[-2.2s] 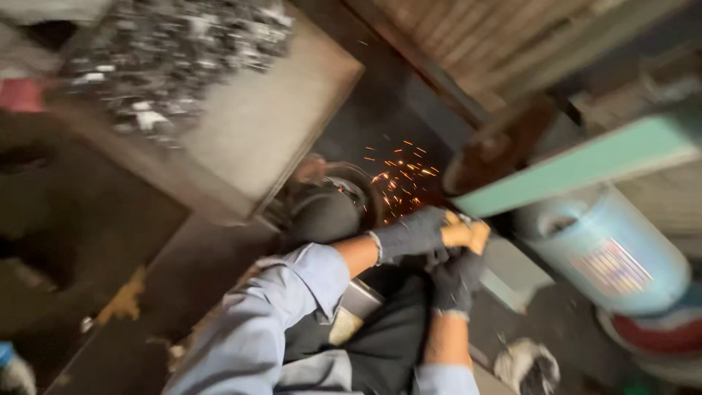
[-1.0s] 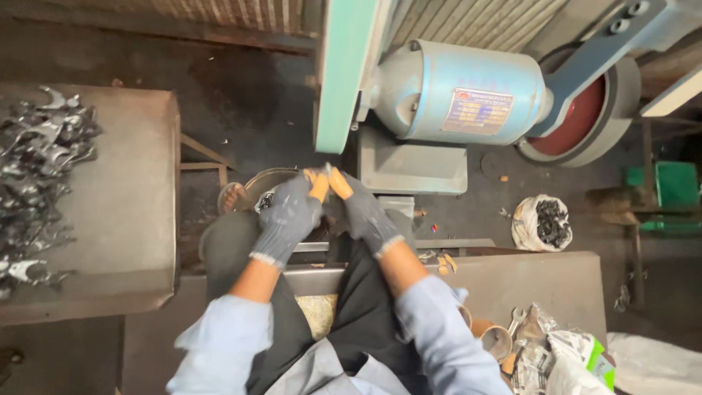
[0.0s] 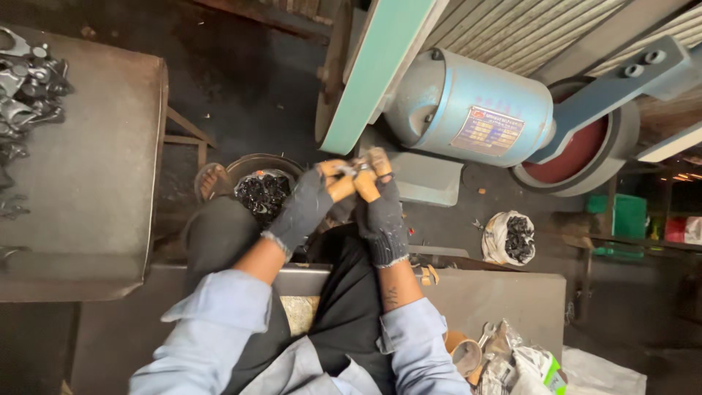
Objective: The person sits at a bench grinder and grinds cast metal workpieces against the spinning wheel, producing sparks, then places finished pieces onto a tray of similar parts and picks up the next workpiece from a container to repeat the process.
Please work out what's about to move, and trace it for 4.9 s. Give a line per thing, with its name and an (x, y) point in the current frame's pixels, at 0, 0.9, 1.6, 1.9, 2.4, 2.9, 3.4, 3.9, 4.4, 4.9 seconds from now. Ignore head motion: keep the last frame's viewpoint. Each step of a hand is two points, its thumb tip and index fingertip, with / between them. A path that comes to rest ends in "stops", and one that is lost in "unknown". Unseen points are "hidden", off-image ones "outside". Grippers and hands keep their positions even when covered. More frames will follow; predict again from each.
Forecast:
cast metal fork piece: (351, 170) (330, 158) (337, 159) (337, 174) (331, 169) (330, 194) (328, 163) (333, 179) (360, 161) hidden
left hand: (341, 189)/(345, 177) (320, 179)/(316, 168) (323, 172)/(322, 165) (330, 192)/(329, 178) (327, 165)/(341, 166) (338, 220)/(334, 182) (323, 161)/(334, 165) (328, 210)/(324, 173) (344, 180)/(354, 187) (147, 171)/(141, 153)
right hand: (361, 181)/(367, 161) (343, 160)/(319, 155) (343, 163)/(336, 164) (331, 181)/(326, 179) (318, 182)/(322, 167) (336, 203)/(329, 184) (315, 178)/(313, 166) (328, 188)/(326, 173) (369, 165)/(357, 163) (344, 192)/(342, 183)

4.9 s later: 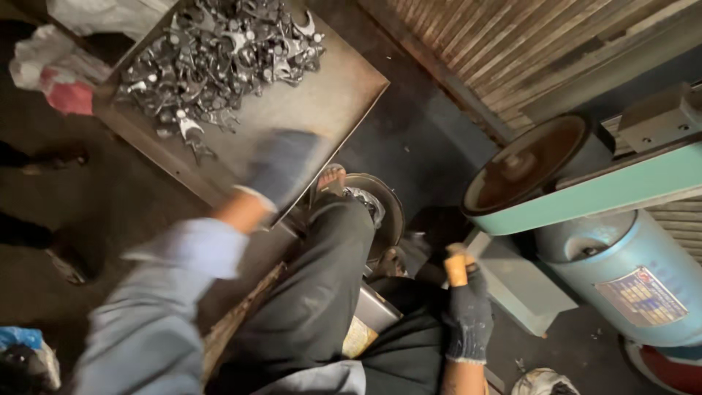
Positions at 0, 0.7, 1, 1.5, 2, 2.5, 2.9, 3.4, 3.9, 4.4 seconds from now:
cast metal fork piece: hidden (410, 247) (443, 217) (452, 231) (453, 245) (446, 221) (453, 226) (437, 212) (447, 246) (449, 233)
left hand: (321, 150)/(326, 136) (388, 257)/(391, 240) (431, 232)/(427, 225) (430, 231)/(433, 225) (439, 258)/(445, 243) (431, 234)/(435, 219) (438, 237)/(438, 230) (427, 219)/(433, 209) (436, 260)/(451, 239) (447, 231)/(456, 234)
right hand: (451, 259)/(450, 249) (412, 253)/(405, 241) (442, 221)/(434, 210) (460, 236)/(450, 235) (461, 254)/(473, 241) (450, 230)/(446, 230) (464, 237)/(448, 222) (444, 223)/(438, 220) (443, 254)/(438, 245) (438, 240)/(436, 228)

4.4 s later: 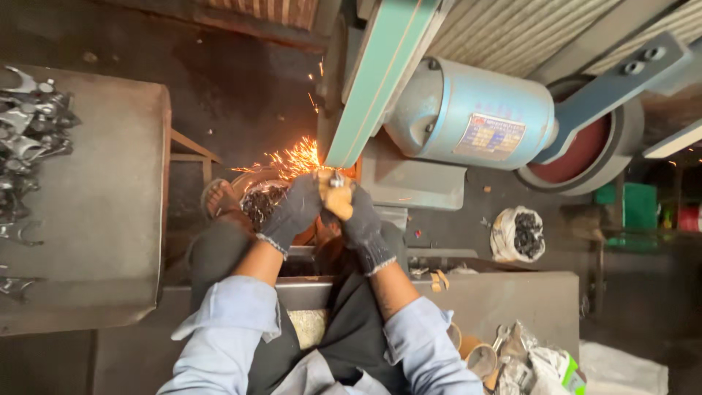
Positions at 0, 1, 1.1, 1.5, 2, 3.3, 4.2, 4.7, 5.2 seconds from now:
cast metal fork piece: (337, 180) (333, 178) (331, 173) (334, 191) (355, 182) hidden hidden hidden hidden
cast metal fork piece: hidden hidden hidden hidden hidden (305, 212) (343, 174) (345, 191) (327, 170)
left hand: (335, 179)/(345, 175) (335, 184)/(344, 185) (328, 177)/(336, 183) (337, 220)/(335, 184) (334, 205)/(339, 211) (297, 234)/(290, 220) (337, 189)/(335, 183) (339, 208)/(334, 185) (321, 189)/(318, 177)
right hand: (327, 195)/(324, 183) (319, 193)/(324, 190) (321, 190)/(322, 190) (332, 199)/(325, 191) (360, 185)/(349, 180) (313, 217)/(303, 214) (356, 177)/(348, 170) (351, 197)/(354, 174) (334, 177)/(336, 178)

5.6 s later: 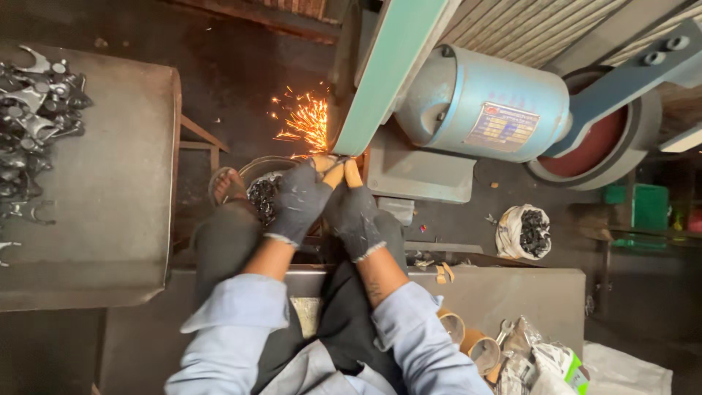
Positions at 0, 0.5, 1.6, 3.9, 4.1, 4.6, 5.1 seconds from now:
cast metal fork piece: (341, 160) (328, 156) (340, 167) (375, 158) hidden hidden hidden
cast metal fork piece: hidden hidden hidden hidden hidden (248, 195) (333, 170)
left hand: (336, 176)/(331, 169) (322, 160)/(324, 155) (338, 162)/(351, 168) (350, 181)/(345, 167) (144, 213)/(140, 194) (255, 208)/(239, 180) (322, 190)/(319, 191)
right hand: (350, 164)/(325, 161) (333, 160)/(328, 161) (334, 183)/(338, 170) (389, 164)/(380, 159) (360, 198)/(357, 186) (301, 220)/(298, 200) (343, 174)/(324, 177)

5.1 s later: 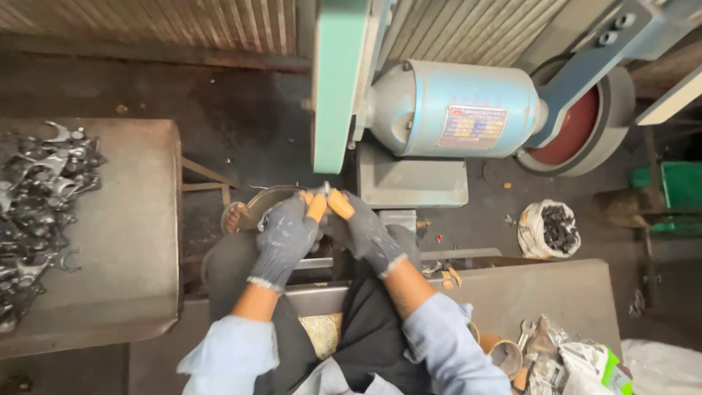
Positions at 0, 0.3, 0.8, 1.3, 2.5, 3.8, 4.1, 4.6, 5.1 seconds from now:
cast metal fork piece: (326, 190) (320, 186) (343, 177) (343, 191) (335, 185) (338, 212) (339, 191) (339, 210) (338, 190)
left hand: (316, 210)/(315, 212) (320, 194)/(322, 188) (338, 183)/(340, 177) (331, 212)/(328, 200) (322, 207)/(328, 196) (333, 229)/(333, 203) (339, 201)/(349, 198) (332, 230)/(335, 201) (339, 203)/(346, 200)
right hand: (336, 193)/(319, 198) (330, 186)/(318, 187) (354, 183)/(352, 181) (341, 198)/(348, 184) (340, 186)/(336, 185) (338, 220)/(337, 210) (332, 219)/(328, 193) (330, 227)/(334, 200) (328, 223)/(330, 202)

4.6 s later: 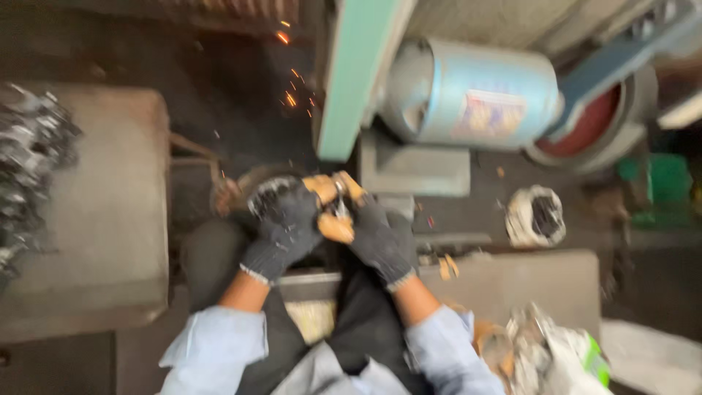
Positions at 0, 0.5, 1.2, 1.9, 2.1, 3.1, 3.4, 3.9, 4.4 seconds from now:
cast metal fork piece: (340, 197) (339, 175) (336, 180) (357, 156) (356, 181) hidden hidden hidden hidden
cast metal fork piece: hidden hidden hidden hidden hidden hidden hidden (122, 199) (182, 190)
left hand: (332, 218)/(336, 187) (340, 189)/(346, 186) (336, 208)/(334, 183) (364, 168)/(376, 171) (270, 195)/(267, 173) (84, 206)/(88, 191) (120, 204)/(107, 187) (136, 205)/(104, 190) (200, 202)/(182, 181)
right hand: (330, 216)/(334, 186) (327, 209)/(329, 187) (333, 186)/(328, 177) (382, 150)/(369, 156) (385, 167)/(378, 153) (300, 264)/(304, 238) (291, 263)/(298, 240) (289, 264)/(298, 242) (276, 254)/(276, 226)

